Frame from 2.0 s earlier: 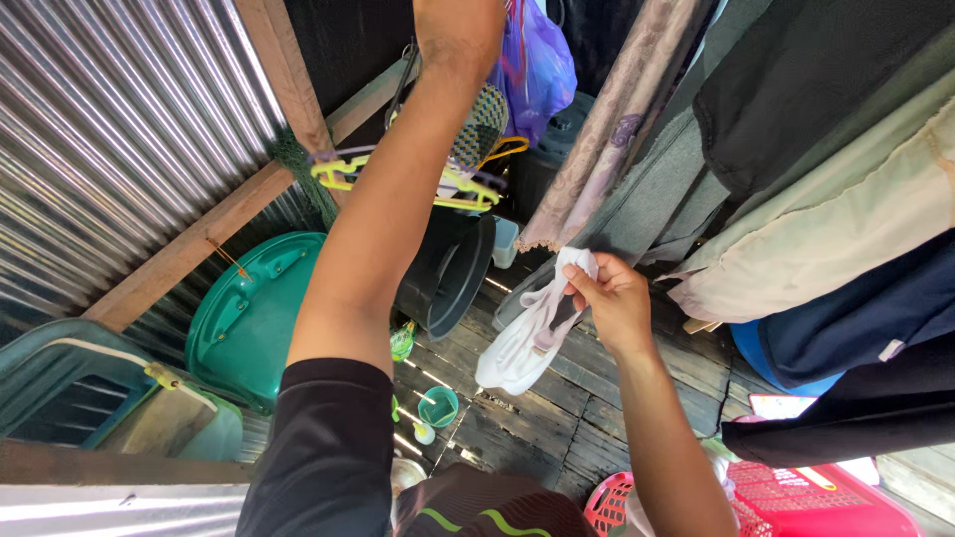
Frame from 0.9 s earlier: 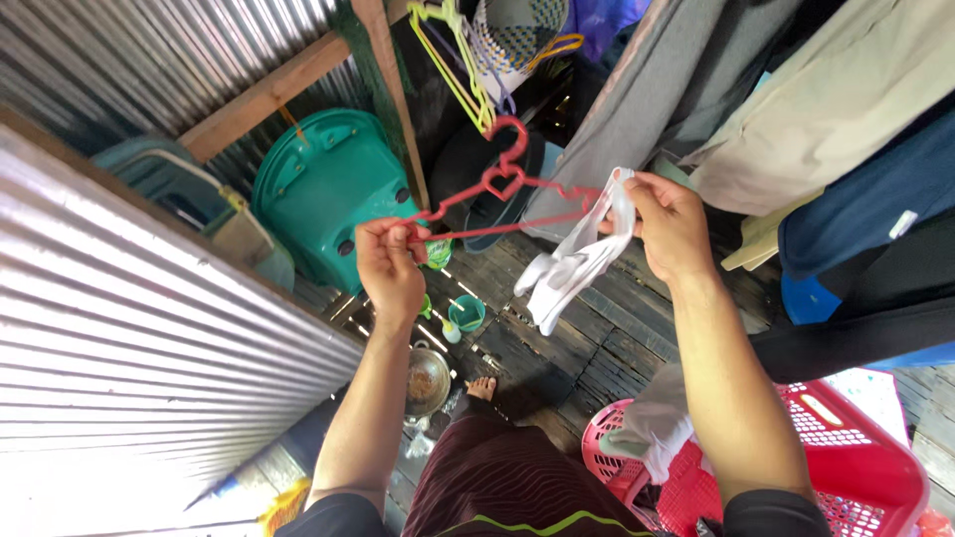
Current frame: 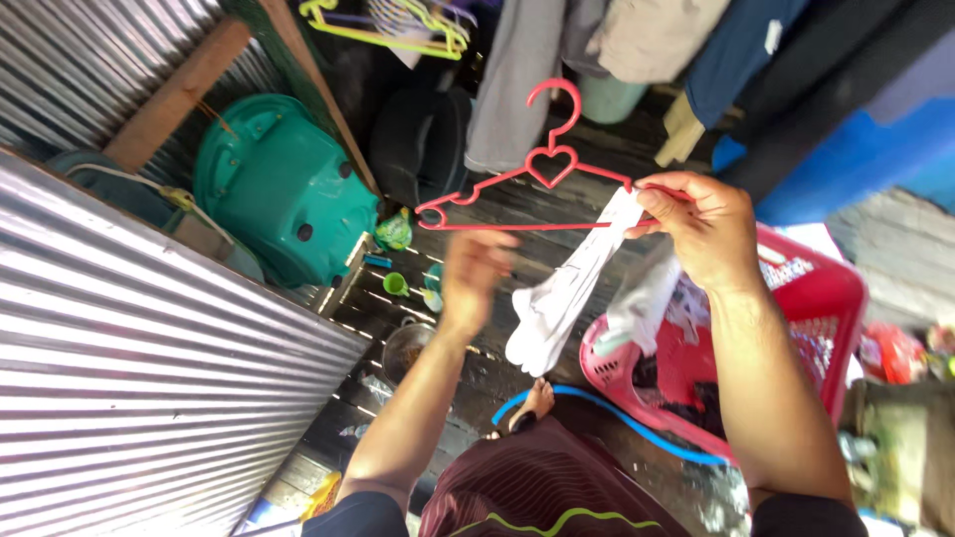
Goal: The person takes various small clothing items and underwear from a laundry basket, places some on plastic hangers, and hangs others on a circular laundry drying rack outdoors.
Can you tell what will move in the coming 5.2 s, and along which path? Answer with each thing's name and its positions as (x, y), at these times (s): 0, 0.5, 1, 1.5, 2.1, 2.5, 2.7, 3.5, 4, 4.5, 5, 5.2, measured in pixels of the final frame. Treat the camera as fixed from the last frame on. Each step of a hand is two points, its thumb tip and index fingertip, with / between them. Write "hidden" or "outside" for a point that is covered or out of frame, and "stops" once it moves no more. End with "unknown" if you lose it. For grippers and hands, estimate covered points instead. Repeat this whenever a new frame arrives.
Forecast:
small white undershirt: (560, 306) (680, 379) (798, 457) (800, 463) (646, 367) (640, 259) (669, 257) (709, 289) (665, 285) stops
red plastic heart hanger: (549, 191) (813, 283) (849, 379) (830, 384) (671, 308) (655, 251) (703, 248) (757, 318) (701, 327) hidden hidden hidden
small white undershirt: (688, 306) (688, 306) (688, 306) (688, 306) (688, 306) (688, 306) (688, 306) (688, 306) (688, 306) (684, 297) (722, 291) (768, 305)
left hand: (500, 253)/(497, 240) (559, 352)/(569, 340) (784, 391)/(817, 382) (810, 427)/(807, 413) (654, 325)/(648, 320) (646, 309)/(634, 286) (620, 316)/(610, 297) (704, 346)/(703, 341) (697, 333)/(695, 331) (677, 327)/(677, 324) (694, 326)/(690, 323) (727, 325)/(722, 315)
right hand: (642, 195)/(635, 185) (904, 338)/(896, 326) outside (916, 366)/(904, 353) (689, 301)/(695, 259) (657, 239)/(660, 233) (719, 239)/(721, 235) (785, 325)/(776, 333) (733, 331)/(734, 328) (678, 313)/(674, 307) (751, 314)/(756, 310) (795, 306)/(804, 303)

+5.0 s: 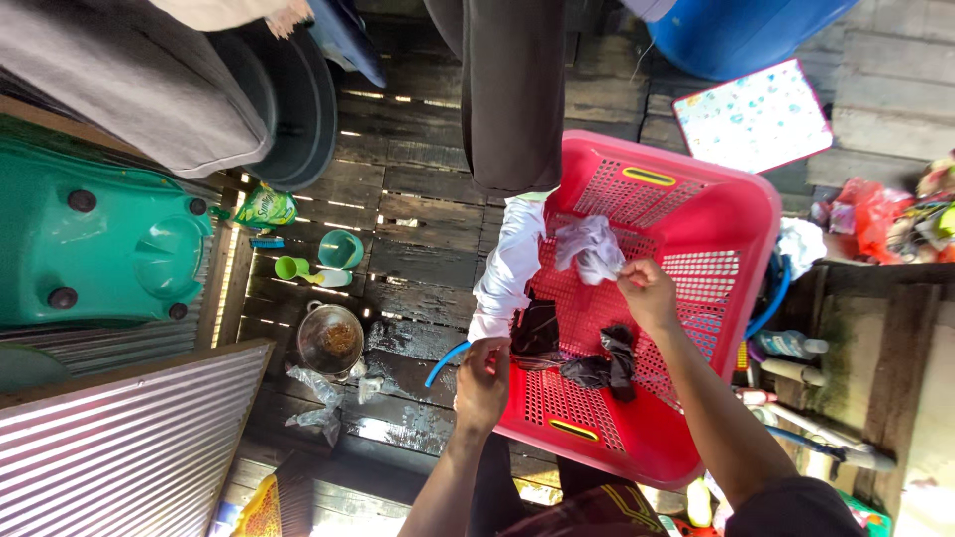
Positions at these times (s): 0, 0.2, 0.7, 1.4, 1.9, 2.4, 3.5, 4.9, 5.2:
small white undershirt: (589, 248) (604, 294) (545, 409) outside outside outside outside (194, 529) (197, 494)
left hand: (503, 348)/(503, 340) (526, 355)/(524, 338) (463, 438)/(465, 412) outside outside outside outside outside outside/(64, 529)
right hand: (619, 277)/(625, 272) (631, 298)/(639, 296) (592, 432)/(617, 450) (190, 471)/(180, 471) outside/(222, 525) outside/(244, 517) (291, 442)/(284, 433) (101, 513)/(109, 483) (121, 443)/(135, 413)

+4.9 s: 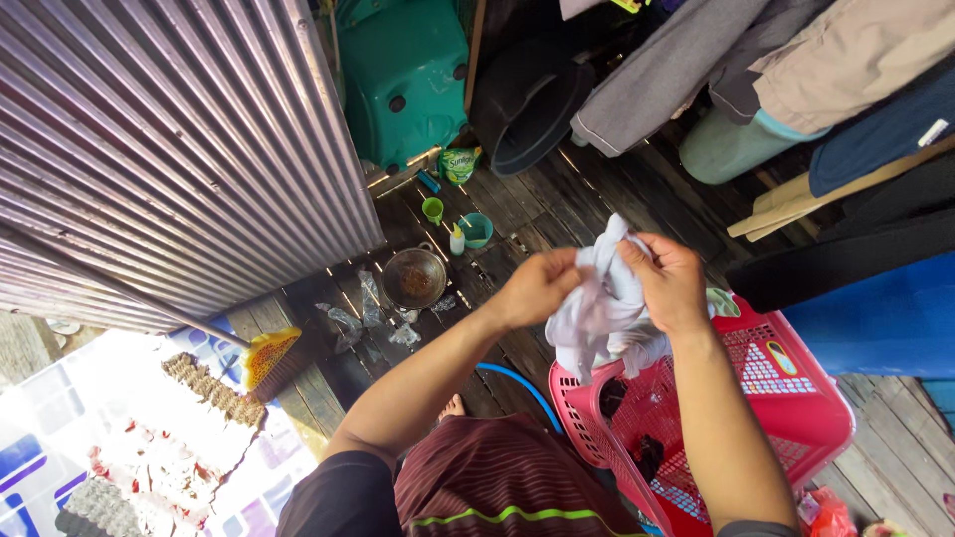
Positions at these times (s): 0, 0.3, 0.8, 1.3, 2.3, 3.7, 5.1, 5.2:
small white undershirt: (600, 298) (613, 283) (619, 247) (599, 172) (608, 65) (645, 12) (720, 192) (717, 208)
left hand: (587, 271)/(598, 271) (587, 257)/(578, 239) (674, 151)/(689, 177) (634, 71)/(655, 88) outside outside (626, 119)/(630, 115) (617, 122)/(622, 117)
right hand: (622, 250)/(620, 241) (663, 231)/(664, 224) (613, 201)/(628, 176) (633, 176)/(642, 176) (670, 6)/(659, 5) outside (774, 133)/(778, 125) (772, 155)/(784, 150)

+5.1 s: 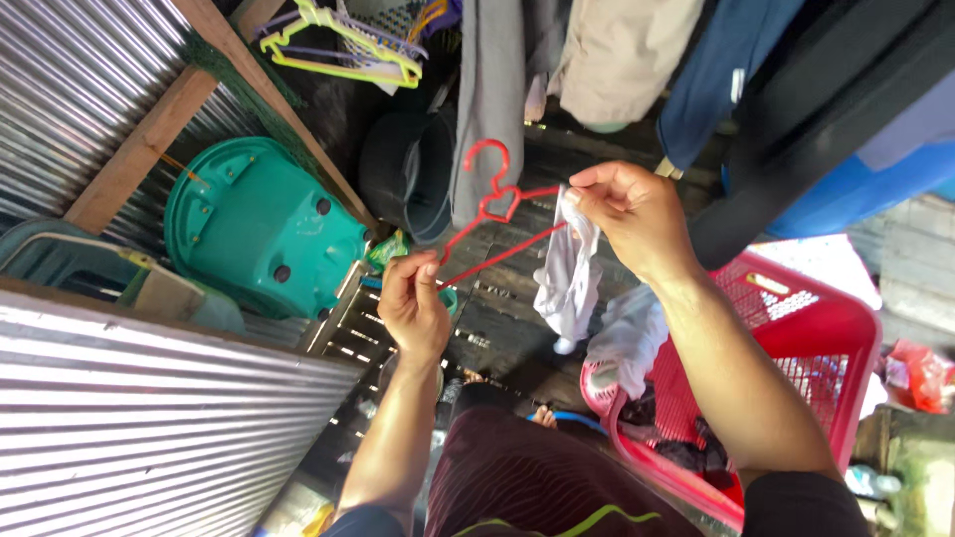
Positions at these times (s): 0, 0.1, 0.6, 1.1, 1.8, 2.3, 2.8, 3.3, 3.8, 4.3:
small white undershirt: (567, 276) (572, 287) (548, 356) (539, 413) (550, 469) (594, 430) (582, 430) (603, 368) (709, 347) (672, 345)
red plastic heart hanger: (504, 224) (498, 232) (491, 305) (567, 336) (569, 413) (607, 399) (586, 380) (632, 312) (788, 383) (743, 376)
left hand: (434, 264)/(436, 259) (424, 279)/(424, 274) (360, 385)/(362, 340) (455, 435)/(456, 425) (516, 483)/(488, 442) (552, 465)/(523, 419) (651, 428)/(645, 401) (668, 353)/(667, 336) (790, 404)/(790, 388) (720, 483)/(718, 477)
right hand: (578, 198)/(578, 186) (590, 217)/(599, 203) (619, 296)/(613, 286) (686, 386)/(682, 377) (681, 432)/(675, 424) (728, 444)/(726, 436) (655, 494)/(660, 455) (854, 439)/(846, 428) (872, 441)/(860, 434) (843, 433)/(832, 429)

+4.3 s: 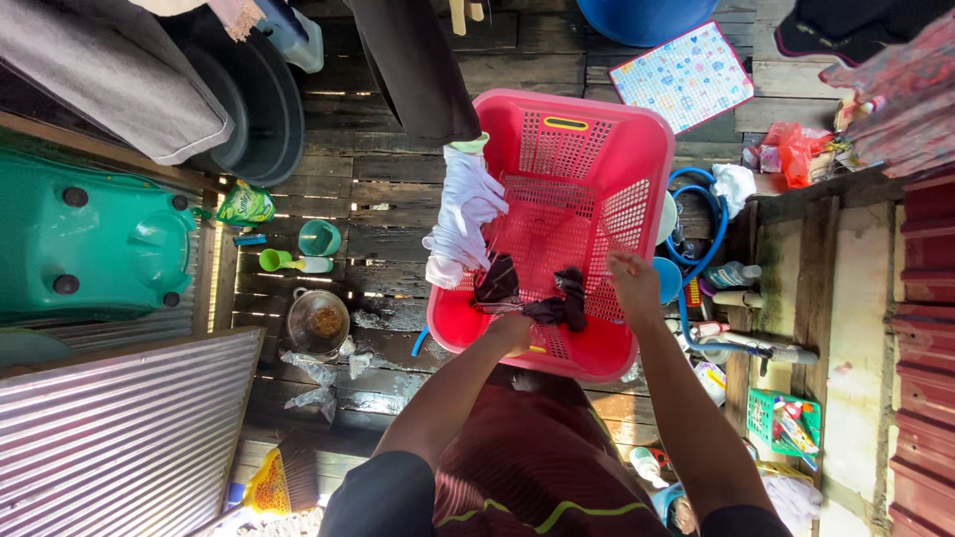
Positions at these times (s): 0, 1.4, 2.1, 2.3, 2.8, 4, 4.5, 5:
dark underwear with lettered waistband: (560, 303) (586, 270) (567, 325) (524, 329) (388, 531) outside outside outside
dark brown underwear: (497, 280) (568, 327) (418, 376) (428, 411) outside outside outside outside
left hand: (528, 333)/(532, 328) (554, 317)/(550, 292) (407, 450)/(390, 440) (386, 473)/(379, 469) outside outside outside outside
right hand: (610, 258)/(608, 256) (590, 260)/(592, 251) (564, 318)/(552, 303) (492, 332)/(473, 317) outside outside outside outside

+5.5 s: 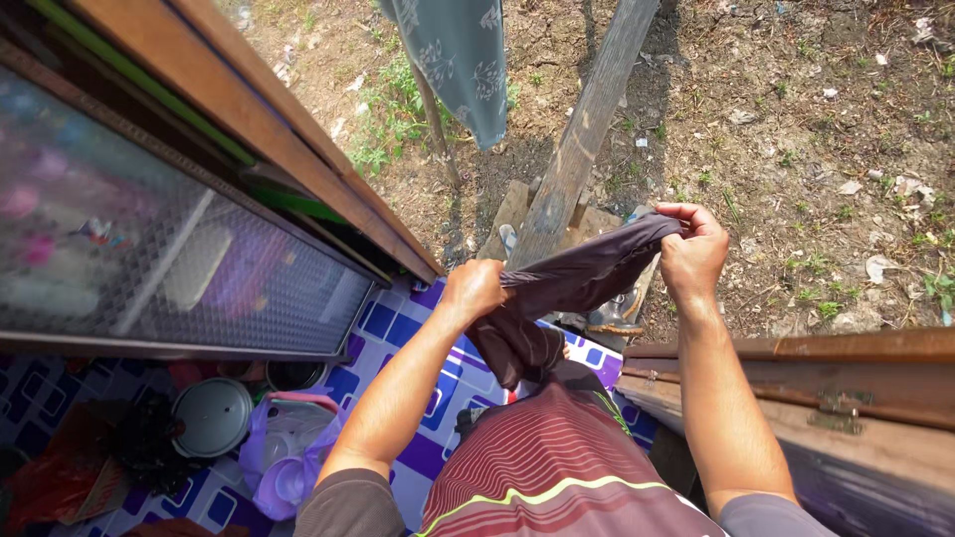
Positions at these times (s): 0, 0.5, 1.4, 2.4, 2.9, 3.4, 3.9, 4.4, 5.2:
dark underwear with lettered waistband: (585, 272) (577, 121) outside outside outside outside outside outside outside
dark brown underwear: (515, 346) (536, 145) outside outside outside outside outside outside outside
left hand: (514, 295)/(500, 276) (501, 82)/(503, 88) outside outside outside outside outside outside outside
right hand: (670, 236)/(662, 210) (662, 152)/(661, 138) outside outside outside outside outside outside outside

